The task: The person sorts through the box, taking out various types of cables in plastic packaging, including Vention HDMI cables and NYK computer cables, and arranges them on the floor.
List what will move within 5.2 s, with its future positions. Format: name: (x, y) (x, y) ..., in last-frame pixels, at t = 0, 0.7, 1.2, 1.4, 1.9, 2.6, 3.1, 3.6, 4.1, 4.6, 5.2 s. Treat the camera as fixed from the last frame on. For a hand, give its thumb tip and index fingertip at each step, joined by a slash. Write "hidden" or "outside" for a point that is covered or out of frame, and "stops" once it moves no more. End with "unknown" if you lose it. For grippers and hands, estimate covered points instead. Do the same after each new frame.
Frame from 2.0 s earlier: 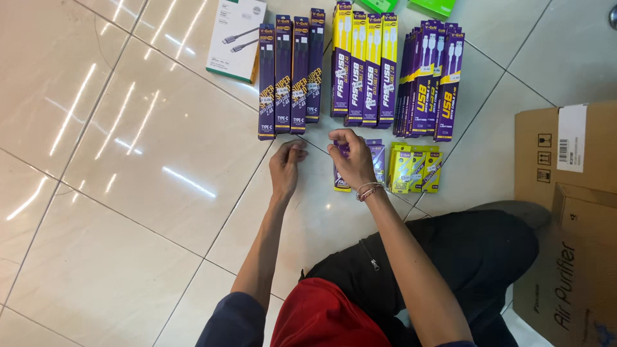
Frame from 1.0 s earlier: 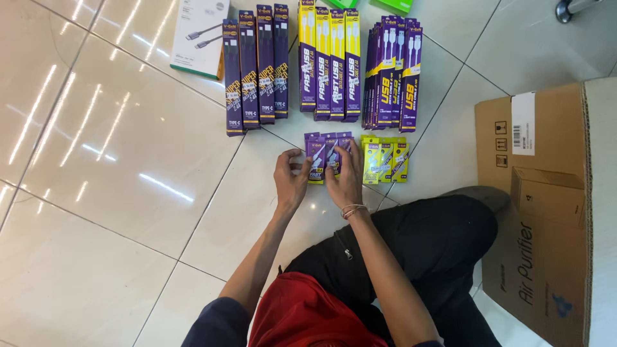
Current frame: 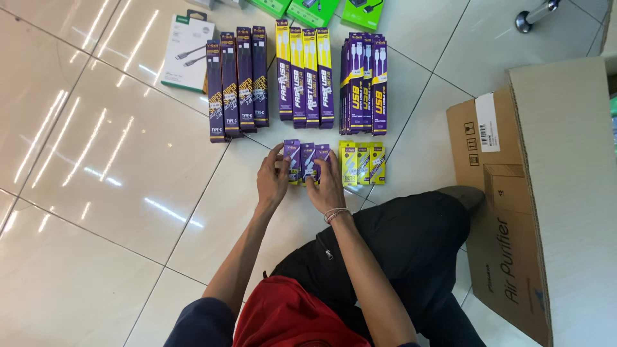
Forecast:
left hand: (287, 157)/(283, 145) (291, 161)/(291, 142) (292, 163)/(289, 147) (293, 163)/(290, 146) (291, 155)/(290, 151) (362, 168)/(343, 148) (360, 163)/(343, 144) (360, 133)/(343, 119) (363, 128)/(347, 113) (365, 128)/(336, 112) (355, 122)/(354, 130)
right hand: (309, 179)/(314, 160) (308, 188)/(314, 166) (309, 191)/(312, 162) (313, 186)/(312, 161) (317, 172)/(315, 163) (379, 169)/(380, 151) (381, 167)/(384, 149) (381, 129)/(392, 114) (384, 119)/(390, 106) (380, 120)/(394, 106) (385, 128)/(380, 133)

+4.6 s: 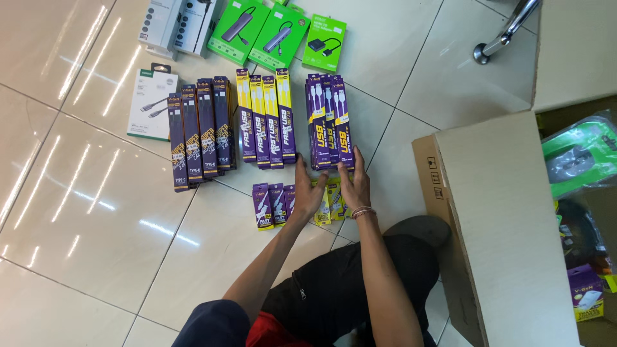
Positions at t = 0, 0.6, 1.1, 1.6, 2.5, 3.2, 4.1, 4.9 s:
green flash drive blister pack: hidden hidden hidden hidden (548, 245) (520, 238) (593, 253) (580, 262)
left hand: (327, 172)/(300, 154) (313, 169)/(316, 175) (335, 188)/(339, 188) (551, 311)/(550, 296) (537, 233)/(541, 227) (507, 227)/(517, 217) outside (607, 251)/(598, 249)
right hand: (341, 164)/(355, 147) (343, 174)/(339, 178) (380, 239)/(393, 209) outside (616, 295)/outside (556, 270)/(568, 275) (605, 263)/(595, 268) outside/(602, 261)

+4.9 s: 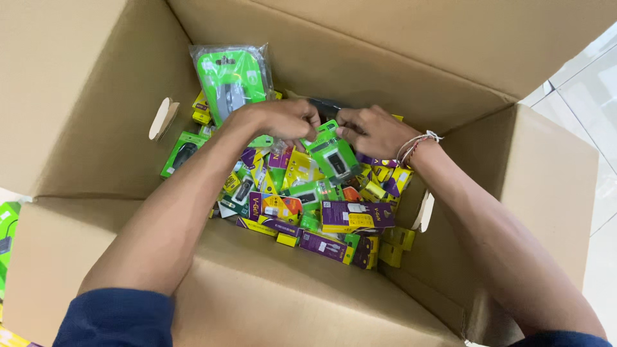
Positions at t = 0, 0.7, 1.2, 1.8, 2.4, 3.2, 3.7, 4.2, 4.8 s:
green flash drive blister pack: (333, 152) (357, 158) (361, 160) (349, 160) (346, 138) (346, 138) (346, 138) hidden hidden
yellow earphones pouch: (303, 170) (305, 172) (322, 137) (327, 139) (330, 172) stops
short yellow V-Gen charger box: hidden hidden hidden hidden hidden hidden (333, 95) (347, 104) (352, 109)
green mouse pack in plastic wrap: (234, 89) (234, 89) (234, 89) (234, 89) (234, 89) (192, 117) (197, 116) stops
left hand: (311, 142)/(316, 138) (295, 163)/(294, 161) (307, 129)/(318, 117) (320, 131)/(324, 119) (326, 156)/(331, 129) (281, 140)/(292, 112) (336, 124)/(333, 92) (320, 102)/(329, 92) (330, 129)/(323, 100)
right hand: (341, 129)/(340, 136) (358, 122)/(370, 133) (358, 130)/(378, 135) (354, 124)/(359, 127) (362, 138)/(369, 140) (389, 133)/(400, 134) (354, 126)/(353, 119) (338, 120)/(334, 107) (343, 120)/(340, 109)

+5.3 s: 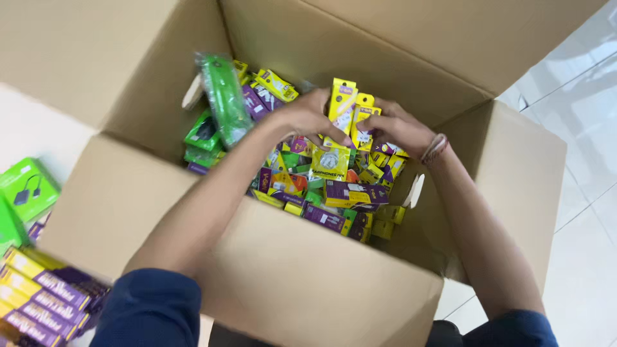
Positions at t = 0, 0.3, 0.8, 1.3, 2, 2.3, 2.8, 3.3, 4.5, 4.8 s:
short yellow V-Gen charger box: (364, 122) (296, 200) (96, 346) (181, 265) (187, 267) (178, 275) (157, 321) outside outside outside
yellow V-Gen cable boxes: (340, 111) (260, 189) (67, 344) (165, 284) (167, 285) (162, 286) stops
left hand: (349, 149)/(347, 111) (277, 254)/(266, 179) outside/(59, 340) (152, 306)/(135, 292) (167, 307)/(139, 291) (165, 305)/(135, 291) (145, 317)/(139, 304) outside/(131, 344) outside outside
right hand: (358, 122)/(353, 114) (280, 214)/(275, 184) outside/(88, 335) (180, 283)/(184, 267) (187, 283)/(190, 268) (177, 292)/(182, 273) (168, 342)/(156, 308) outside/(160, 324) outside outside

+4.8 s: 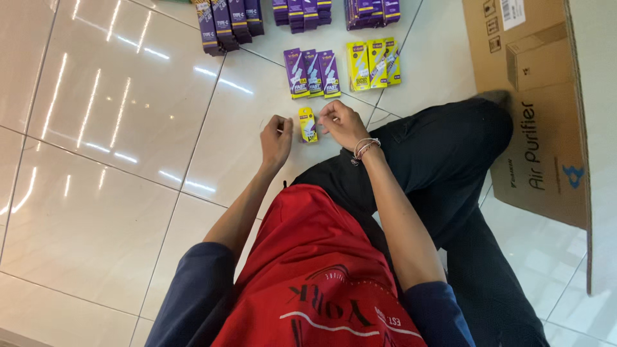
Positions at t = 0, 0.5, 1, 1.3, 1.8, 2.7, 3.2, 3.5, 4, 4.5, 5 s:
large open cardboard box: (561, 120) (561, 120) (561, 120) (561, 120) (561, 120) (561, 120) (561, 120) (561, 120) (561, 120) outside (600, 106)
left hand: (288, 119)/(289, 127) (295, 125)/(289, 130) (295, 131)/(289, 133) (299, 150)/(288, 149) (301, 149)/(288, 149) (302, 145)/(287, 141) (305, 137)/(307, 144) (345, 117)/(341, 119) outside outside (613, 74)/(581, 71)
right hand: (323, 120)/(321, 116) (323, 130)/(323, 122) (337, 166)/(337, 151) (330, 156)/(330, 141) (324, 143)/(325, 129) (334, 121)/(335, 117) (341, 122)/(346, 124) (384, 115)/(381, 108) outside outside outside

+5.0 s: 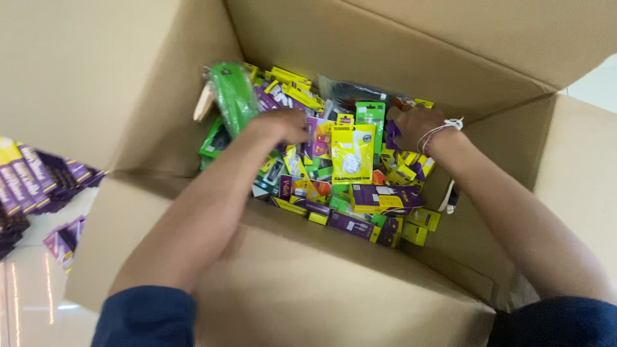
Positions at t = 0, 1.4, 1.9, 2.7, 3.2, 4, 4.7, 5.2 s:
slim yellow V-Gen box: hidden (331, 131) (371, 154) (380, 159) (339, 157) (12, 273) (185, 235) (164, 240)
slim yellow V-Gen box: hidden hidden hidden hidden (307, 160) outside (134, 264) (145, 256)
green mouse pack in plastic wrap: (232, 98) (228, 98) (254, 138) (236, 135) (236, 135) (236, 135) hidden hidden
left hand: (309, 143)/(298, 142) (289, 93)/(293, 80) (279, 105)/(284, 89) (304, 125)/(322, 113) (284, 143)/(295, 155) outside (150, 276)/(130, 267) (165, 274)/(145, 262)
right hand: (394, 141)/(399, 126) (319, 139)/(347, 141) (367, 177)/(379, 151) (375, 150)/(372, 138) (333, 151)/(328, 138) outside (183, 235)/(185, 223) (171, 253)/(169, 229)

